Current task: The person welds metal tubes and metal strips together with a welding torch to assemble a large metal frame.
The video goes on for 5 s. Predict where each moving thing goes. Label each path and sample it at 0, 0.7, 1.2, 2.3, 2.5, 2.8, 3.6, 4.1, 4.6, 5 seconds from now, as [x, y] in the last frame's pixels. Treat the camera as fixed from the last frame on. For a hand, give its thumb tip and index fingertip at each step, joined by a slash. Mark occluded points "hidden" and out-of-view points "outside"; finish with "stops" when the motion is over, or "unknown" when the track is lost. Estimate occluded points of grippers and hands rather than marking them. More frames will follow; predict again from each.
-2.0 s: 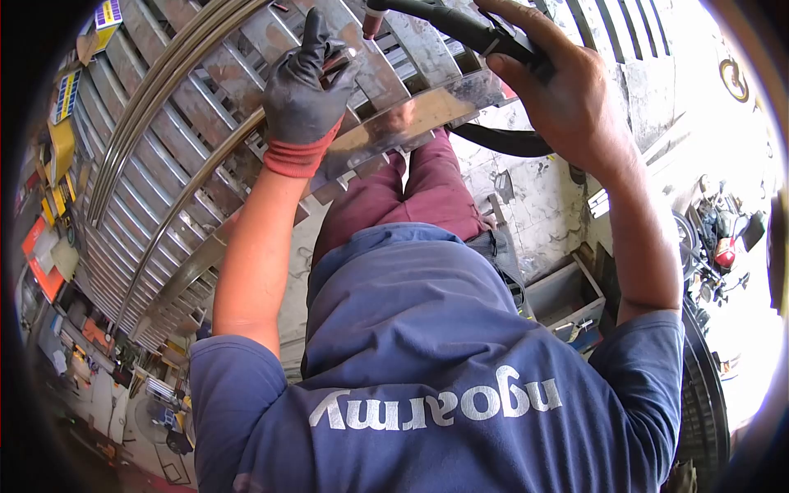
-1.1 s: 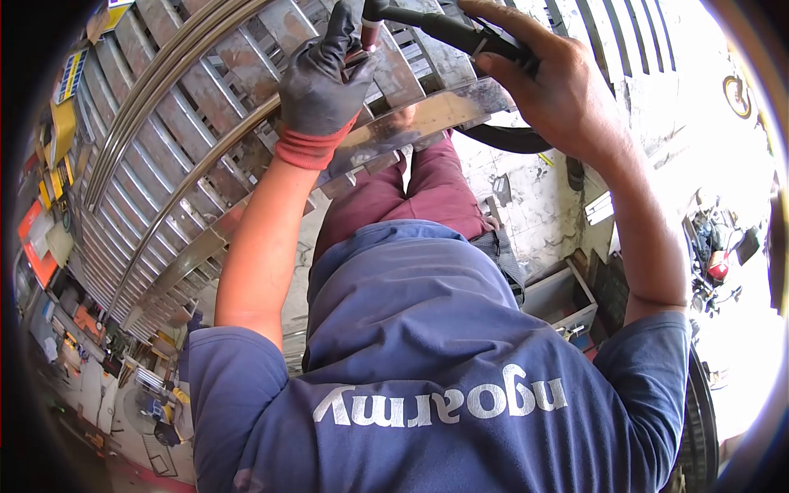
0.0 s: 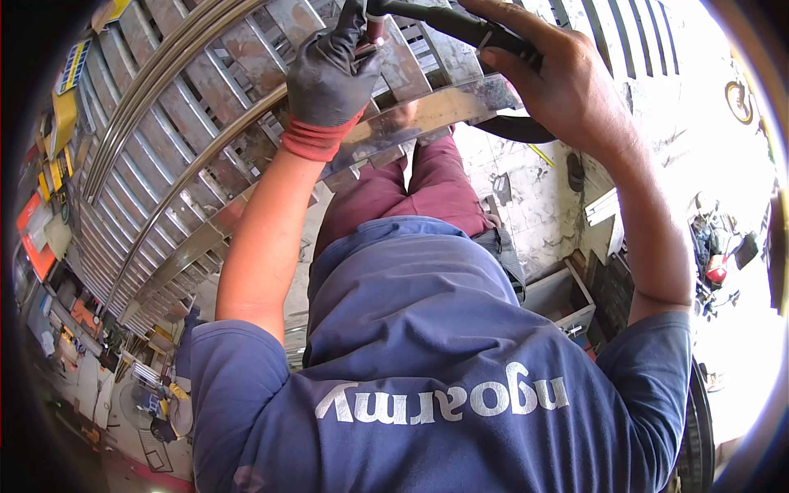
black TIG welding torch: [461, 26] [532, 36] [550, 57] [503, 47] [512, 48] [517, 54] [519, 56] [525, 48] [503, 8] [461, 5]
long thin steel tube: [189, 174] [185, 176] [184, 183] [187, 199] [187, 198] [189, 198] [184, 206] [182, 210] [185, 212] [190, 200]
left hand: [380, 38]/outside [380, 52]/outside [355, 52]/[348, 5] [382, 71]/[386, 38] [380, 73]/[368, 38] [392, 77]/[385, 40] [373, 69]/[366, 44] [404, 56]/[354, 61] [386, 47]/[361, 60] [380, 43]/[357, 59]
right hand: [502, 55]/outside [556, 74]/[573, 13] [569, 98]/[591, 45] [535, 86]/[535, 28] [543, 87]/[542, 29] [545, 93]/[547, 37] [549, 96]/[561, 36] [560, 87]/[562, 24] [549, 39]/outside [508, 16]/outside

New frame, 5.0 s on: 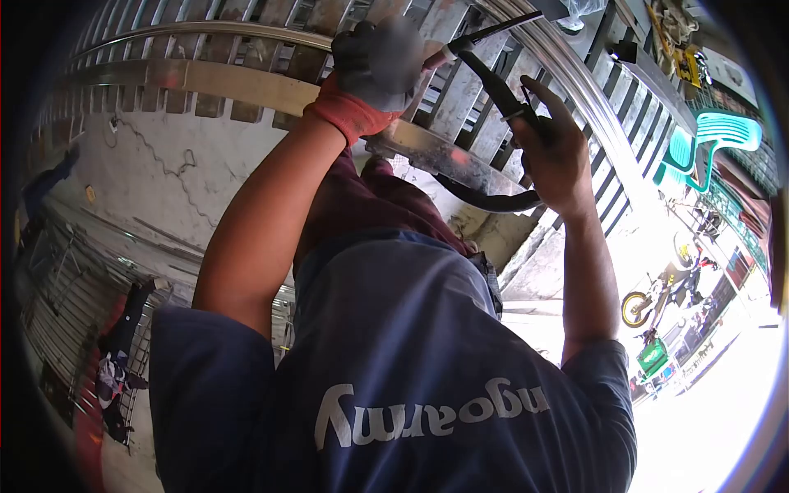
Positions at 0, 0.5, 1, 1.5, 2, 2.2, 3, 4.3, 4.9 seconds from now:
black TIG welding torch: [498, 92] [497, 84] [519, 93] [552, 119] [566, 132] [564, 134] [560, 129] [530, 94] [521, 86]
long thin steel tube: [191, 26] [193, 26] [175, 30] [181, 10] outside outside [213, 2] outside outside
left hand: [422, 64]/[396, 58] [422, 70]/[404, 55] [394, 75]/[406, 55] [419, 59]/[424, 48] [428, 65]/[413, 29] [429, 63]/[415, 28] [434, 72]/[422, 42] [470, 63]/[460, 30] [452, 53]/[446, 32]
right hand: [518, 124]/[527, 85] [516, 114]/[524, 77] [536, 133]/[548, 97] [562, 151]/[584, 121] [569, 169]/[593, 138] [565, 172]/[588, 138] [562, 169]/[584, 135] [543, 127]/[555, 91] [537, 120]/[545, 82]

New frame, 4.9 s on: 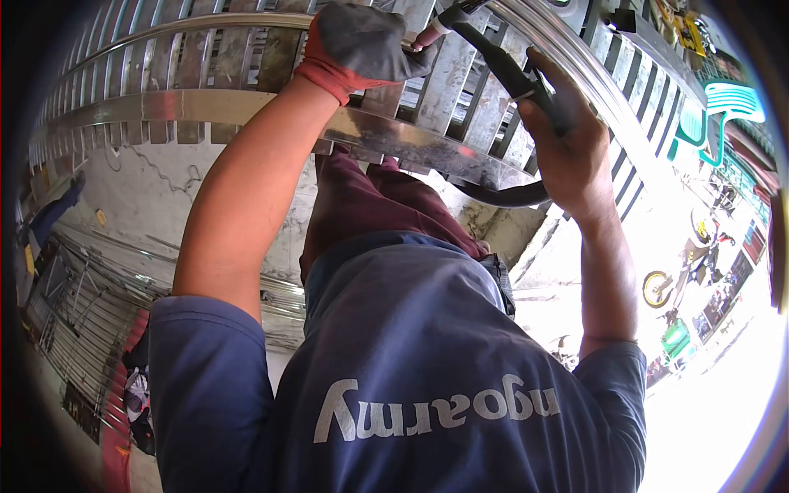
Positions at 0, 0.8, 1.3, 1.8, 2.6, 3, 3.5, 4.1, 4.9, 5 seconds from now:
black TIG welding torch: [504, 68] [500, 73] [497, 78] [543, 78] [539, 91] [518, 101] [514, 93] [498, 77] stops
long thin steel tube: [179, 25] [179, 25] [180, 25] [180, 26] [160, 52] [160, 52] [169, 27] stops
left hand: [425, 40]/[418, 19] [425, 35]/[390, 34] [429, 37]/[388, 31] [422, 46]/[392, 29] [372, 58]/[386, 40] [369, 56]/[370, 28] [362, 38]/[376, 14] [337, 24]/[358, 11] [354, 30]/[374, 16] [356, 29]/[372, 19]
right hand: [527, 104]/[532, 59] [520, 113]/[529, 64] [511, 116]/[521, 68] [543, 118]/[592, 77] [547, 129]/[574, 86] [527, 137]/[552, 95] [526, 132]/[550, 88] [510, 110]/[527, 65] [502, 109]/[515, 66] [500, 108]/[517, 61]

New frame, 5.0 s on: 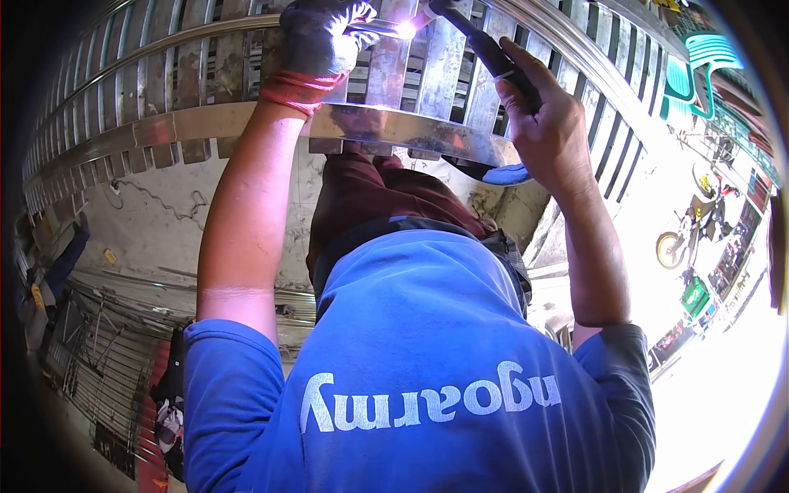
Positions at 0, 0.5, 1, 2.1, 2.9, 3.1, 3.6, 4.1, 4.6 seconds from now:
black TIG welding torch: [488, 53] [509, 58] [497, 56] [485, 66] [501, 67] [570, 89] [641, 188] [598, 135] [596, 137]
long thin steel tube: [168, 43] [167, 42] [164, 41] [164, 45] [163, 43] [159, 44] [154, 49] [146, 30] [146, 30]
left hand: [350, 29]/[364, 17] [348, 26]/[362, 9] [361, 34]/[359, 15] [349, 34]/[352, 18] [354, 35]/[349, 21] [365, 32]/[358, 15] [365, 40]/[361, 20] [330, 218]/[302, 181] [298, 304]/[275, 291]
right hand: [500, 85]/[509, 40] [521, 91]/[551, 45] [513, 88]/[529, 46] [500, 101]/[509, 53] [514, 101]/[548, 47] [568, 121]/[611, 95] [630, 211]/[661, 204] [584, 155]/[618, 146] [579, 128]/[622, 107]

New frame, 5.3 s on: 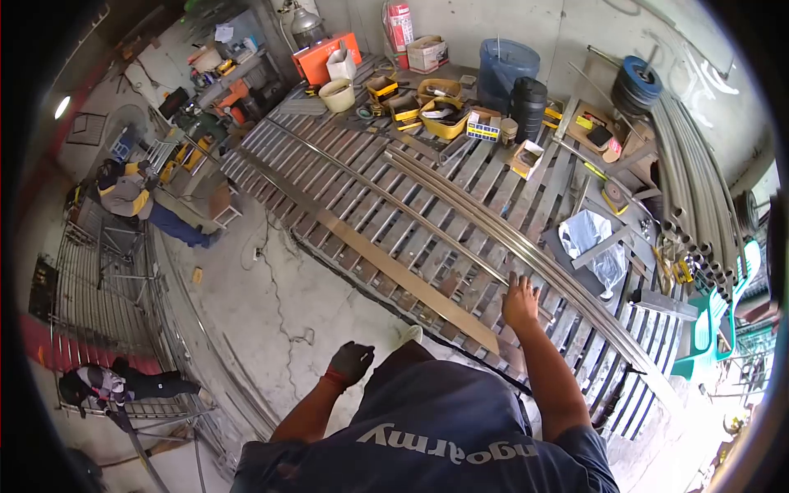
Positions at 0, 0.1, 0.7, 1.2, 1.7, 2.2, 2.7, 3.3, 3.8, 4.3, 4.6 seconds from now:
long thin steel tube: [377, 191] [387, 198] [437, 261] [459, 359] [403, 484] outside outside outside [370, 447] outside [412, 490]
left hand: [372, 356]/[372, 349] [356, 308]/[358, 306] [320, 164]/[333, 170] [349, 197]/[357, 207] [306, 202]/[317, 213] [403, 426]/[402, 428] [419, 426]/[425, 434] [378, 89]/[395, 106] [365, 376]/[358, 358] [332, 325]/[333, 308] [331, 335]/[333, 319]
right hand: [506, 298]/[512, 277] [505, 294]/[507, 280] [511, 356]/[520, 355] [514, 411]/[522, 406] outside outside outside outside [378, 438]/[383, 440] outside outside

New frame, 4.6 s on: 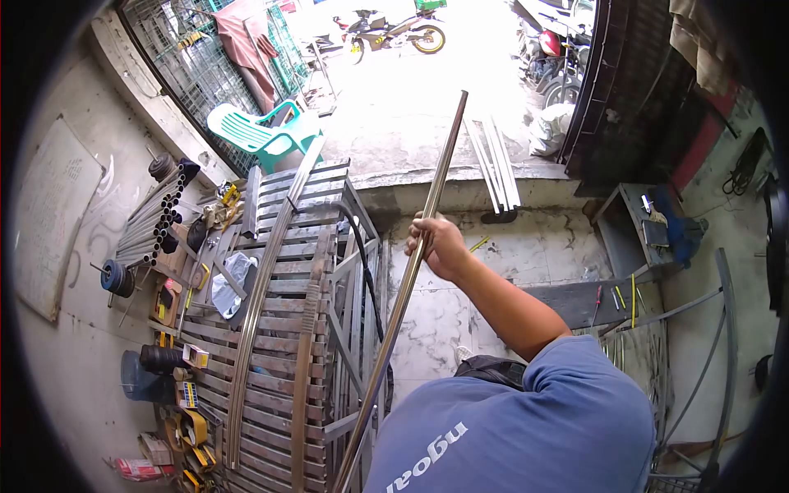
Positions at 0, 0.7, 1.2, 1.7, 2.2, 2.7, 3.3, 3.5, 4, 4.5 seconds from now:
long thin steel tube: [394, 323] [443, 326] [445, 313] [351, 366] [214, 308] [163, 262] [184, 254] [192, 243] stops
left hand: [358, 458]/[346, 462] [356, 479]/[346, 483] [350, 486]/[338, 489] [339, 466]/[331, 467] [296, 397]/[281, 401] [231, 324]/[224, 329] [237, 305]/[231, 310] [254, 308]/[242, 309] [253, 307]/[248, 315] [240, 332]/[233, 339]
right hand: [417, 219]/[419, 219] [401, 316]/[406, 328] [414, 294]/[418, 306] [482, 215]/[478, 224] [341, 243]/[334, 240] [340, 222]/[342, 220] [346, 226]/[352, 226] [334, 231]/[339, 231] [331, 225]/[335, 225] [301, 166]/[290, 145]

